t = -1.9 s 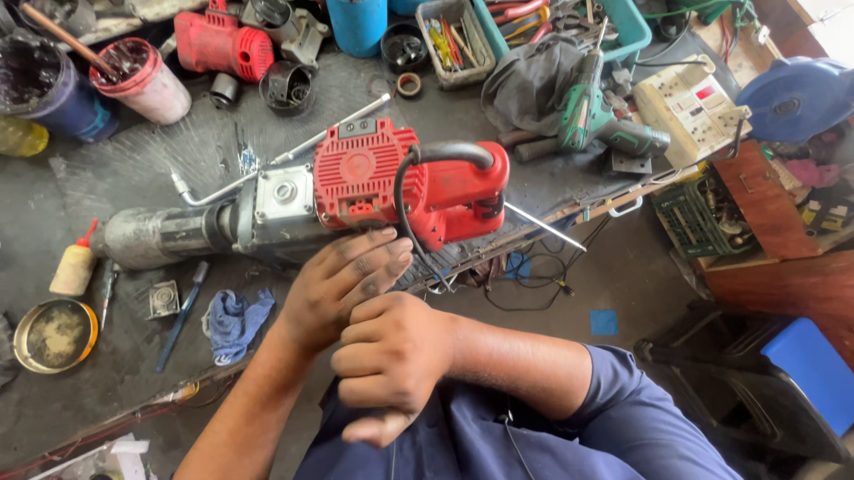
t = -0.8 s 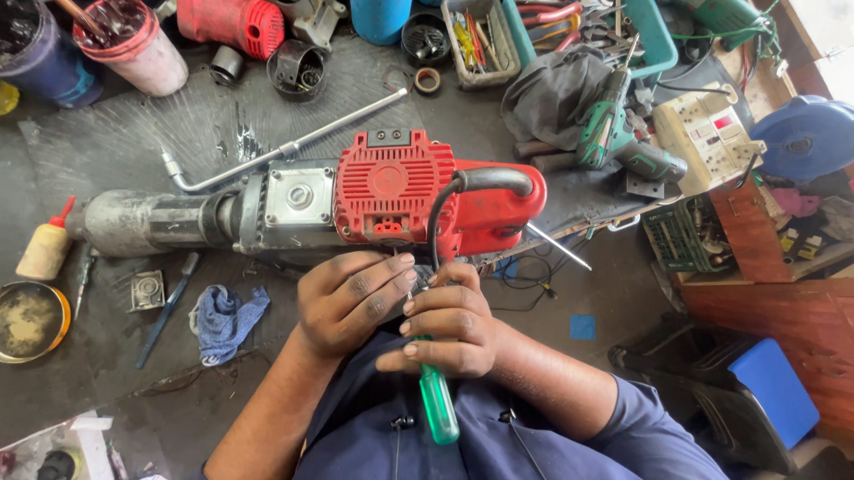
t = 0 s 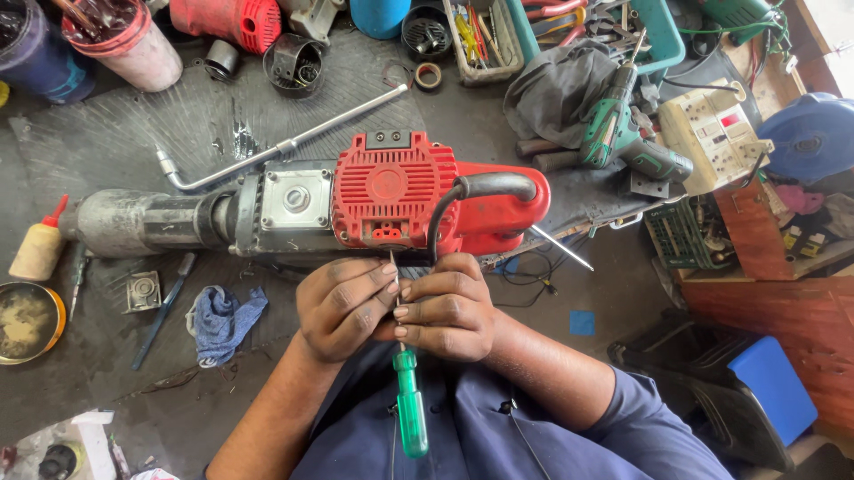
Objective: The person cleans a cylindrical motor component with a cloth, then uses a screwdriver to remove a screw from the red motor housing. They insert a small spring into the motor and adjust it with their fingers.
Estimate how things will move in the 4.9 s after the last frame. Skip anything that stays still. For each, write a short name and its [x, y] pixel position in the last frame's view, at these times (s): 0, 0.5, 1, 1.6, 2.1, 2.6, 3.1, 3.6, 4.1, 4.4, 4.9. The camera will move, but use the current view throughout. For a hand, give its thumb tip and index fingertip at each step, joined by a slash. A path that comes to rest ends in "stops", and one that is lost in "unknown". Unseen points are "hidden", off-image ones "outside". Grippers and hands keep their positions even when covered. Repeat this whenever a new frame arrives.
green-handled screwdriver: [404, 357] [394, 358] [388, 359] [390, 360] [409, 361] [441, 373] [470, 377] [438, 352] [410, 352] [407, 356] [400, 362]
left hand: [407, 296]/[395, 283] [401, 294]/[411, 274] [401, 290]/[407, 276] [393, 261]/[390, 256] [400, 256]/[392, 254] [408, 254]/[382, 259] [408, 251]/[398, 250] [393, 247]/[392, 255] [404, 254]/[407, 252] [394, 251]/[403, 251] [416, 251]/[393, 255]
right hand: [390, 330]/[398, 329] [392, 319]/[389, 329] [386, 324]/[379, 327] [388, 331]/[378, 329] [389, 327]/[381, 325] [417, 354]/[418, 355] [441, 340]/[442, 343] [423, 346]/[417, 329] [414, 348]/[402, 333] [413, 353]/[403, 337] [408, 359]/[394, 341]

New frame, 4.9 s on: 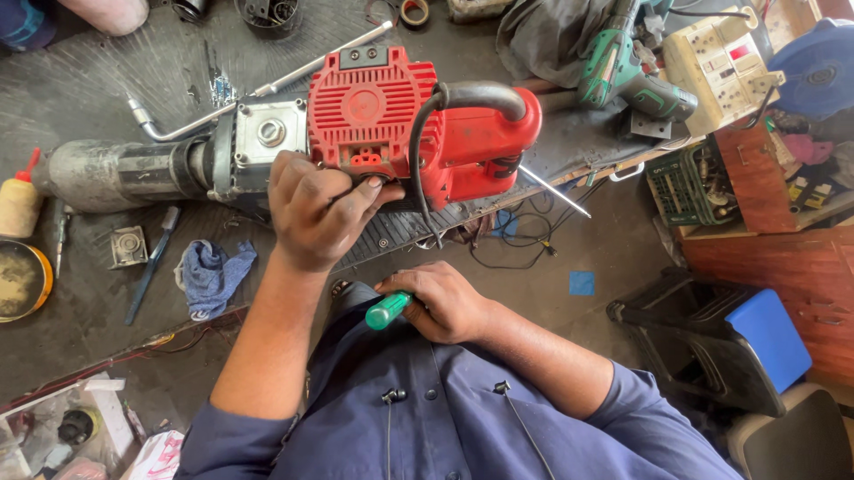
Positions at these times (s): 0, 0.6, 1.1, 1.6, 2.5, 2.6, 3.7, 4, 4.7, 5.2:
green-handled screwdriver: [392, 307] [398, 300] [454, 295] [441, 304] [418, 294] [405, 297] [425, 355] [502, 329] [538, 126] [507, 67]
carbon brush with spring: hidden hidden hidden hidden hidden hidden hidden hidden [377, 184] [378, 228]
left hand: [403, 187]/[377, 189] [386, 176]/[381, 186] [383, 247]/[388, 244] [405, 239]/[417, 225] [411, 208]/[438, 206] [414, 217]/[438, 219] [373, 239]/[382, 219] [379, 216]/[375, 192] [384, 193]/[370, 195] [386, 243]/[366, 250]
right hand: [401, 304]/[385, 286] [403, 302]/[391, 288] [424, 311]/[433, 274] [442, 321]/[439, 311] [415, 317]/[433, 284] [408, 317]/[435, 282] [449, 365]/[436, 344] [526, 343]/[503, 320] [527, 143]/[542, 99] [529, 157]/[550, 140]

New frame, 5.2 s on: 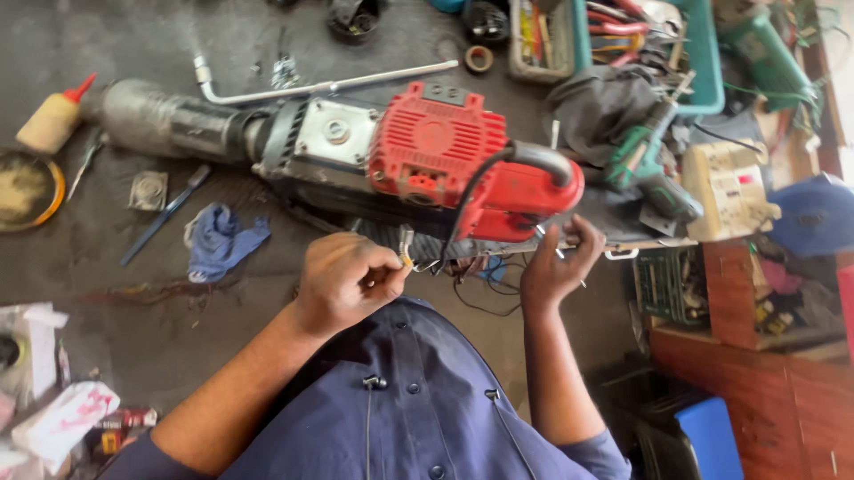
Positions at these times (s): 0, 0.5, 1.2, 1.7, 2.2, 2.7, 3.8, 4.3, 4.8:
blue toothbrush: [166, 216] [166, 216] [166, 216] [166, 216] [169, 221] [175, 219] [359, 174] [382, 197] [362, 213]
carbon brush with spring: [406, 248] [299, 241] [139, 227] [198, 234] [186, 232] stops
small black brush cap: hidden [438, 281] [342, 295] [294, 287] [246, 279] hidden hidden hidden hidden
left hand: [410, 263]/[391, 265] [297, 253]/[283, 258] [143, 252]/[130, 253] [199, 261]/[193, 251] [157, 262]/[144, 242] [145, 248]/[139, 230] [309, 207]/[354, 164] [338, 255]/[370, 206] [325, 247]/[355, 220]
right hand: [551, 221]/[574, 211] [418, 269]/[424, 261] [319, 286]/[317, 273] [226, 286]/[227, 248] [243, 293]/[241, 269] [262, 301]/[260, 277] [515, 186]/[536, 146] [511, 178]/[538, 136] [506, 181]/[537, 140]

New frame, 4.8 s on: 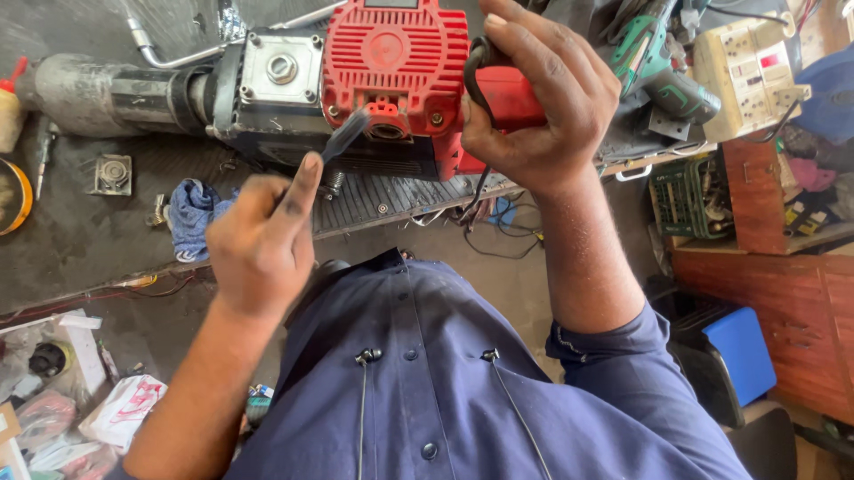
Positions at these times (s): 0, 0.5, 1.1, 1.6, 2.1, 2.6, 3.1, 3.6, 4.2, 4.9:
blue toothbrush: [324, 156] [317, 150] [351, 112] [339, 140] [352, 134] [279, 107] [320, 96] [274, 86] [293, 95] [363, 127]
left hand: [297, 201]/[316, 163] [271, 159]/[325, 139] [331, 203]/[342, 111] [317, 221]/[327, 138] [336, 217]/[341, 136] [237, 123]/[228, 116] [316, 104]/[278, 90] [251, 101]/[217, 94] [269, 89]/[215, 100] [352, 206]/[329, 114]

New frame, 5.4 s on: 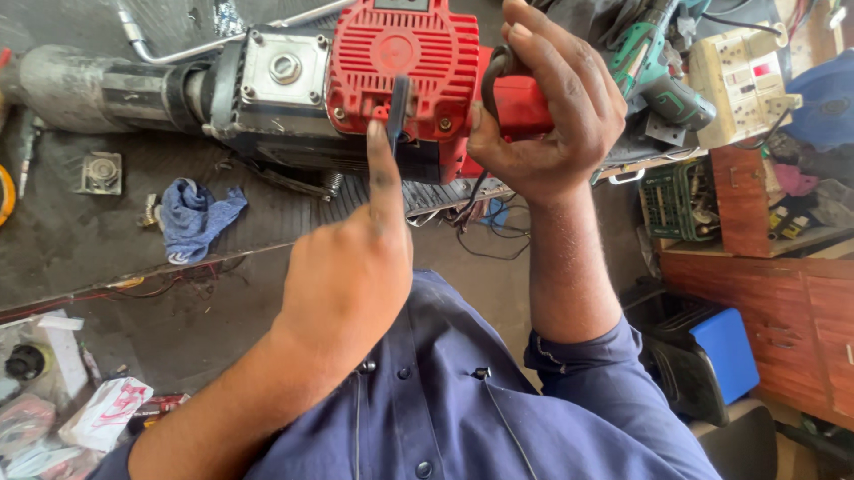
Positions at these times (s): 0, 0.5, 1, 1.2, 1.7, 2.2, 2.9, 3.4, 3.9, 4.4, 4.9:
blue toothbrush: [394, 127] [410, 217] [403, 188] [401, 181] [408, 186] [419, 191] [339, 169] [325, 150] [324, 145] [303, 117] [387, 168]
left hand: [393, 228]/[363, 132] [395, 253]/[402, 207] [415, 202]/[411, 204] [412, 192]/[405, 189] [417, 203]/[401, 189] [426, 206]/[412, 182] [341, 172]/[314, 184] [317, 153]/[279, 166] [314, 146]/[269, 164] [296, 130]/[260, 150] [396, 179]/[384, 191]
right hand: [483, 93]/[521, 32] [472, 88]/[510, 34] [471, 85]/[505, 23] [480, 83]/[511, 20] [485, 93]/[520, 30] [500, 88]/[526, 22] [496, 91]/[525, 22] [492, 90]/[521, 25] [493, 92]/[519, 28] [479, 88]/[519, 29] [478, 90]/[524, 34]

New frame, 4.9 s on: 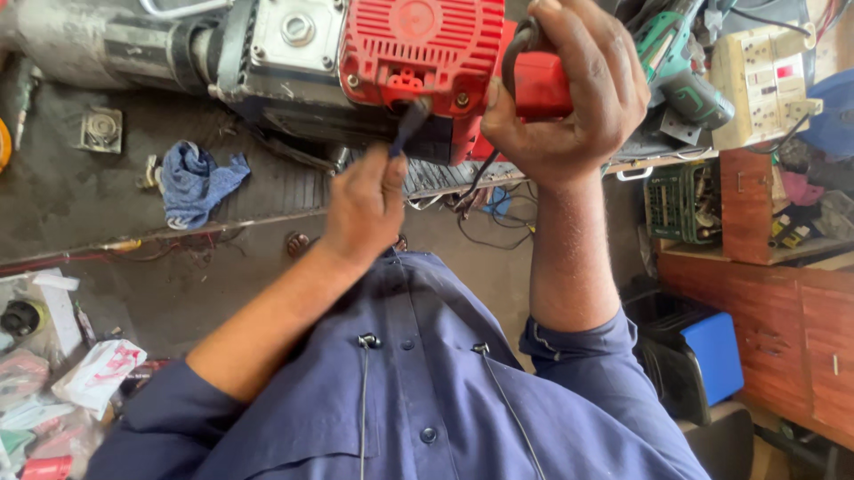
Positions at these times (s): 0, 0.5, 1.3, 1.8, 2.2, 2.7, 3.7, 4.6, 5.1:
blue toothbrush: [399, 144] [421, 144] [413, 158] [359, 131] [270, 211] [152, 155] [142, 162] stops
carbon brush with spring: [149, 172] [149, 172] [149, 172] [149, 172] [149, 172] [149, 172] [159, 163] [438, 145] [405, 143]
small black brush cap: hidden hidden hidden hidden hidden hidden [134, 205] [303, 215] [349, 215]
left hand: [408, 155]/[394, 166] [431, 165]/[431, 188] [420, 170]/[416, 192] [355, 139]/[315, 149] [260, 221]/[252, 213] [147, 200]/[144, 178] [139, 215]/[126, 198] [295, 218]/[299, 211] [346, 213]/[347, 206]
right hand: [499, 68]/[552, 12] [499, 70]/[540, 6] [509, 68]/[549, 1] [518, 74]/[554, 7] [516, 73]/[603, 7] [212, 233]/[200, 200] [173, 187]/[173, 178] [437, 174]/[452, 173] [406, 169]/[417, 162]

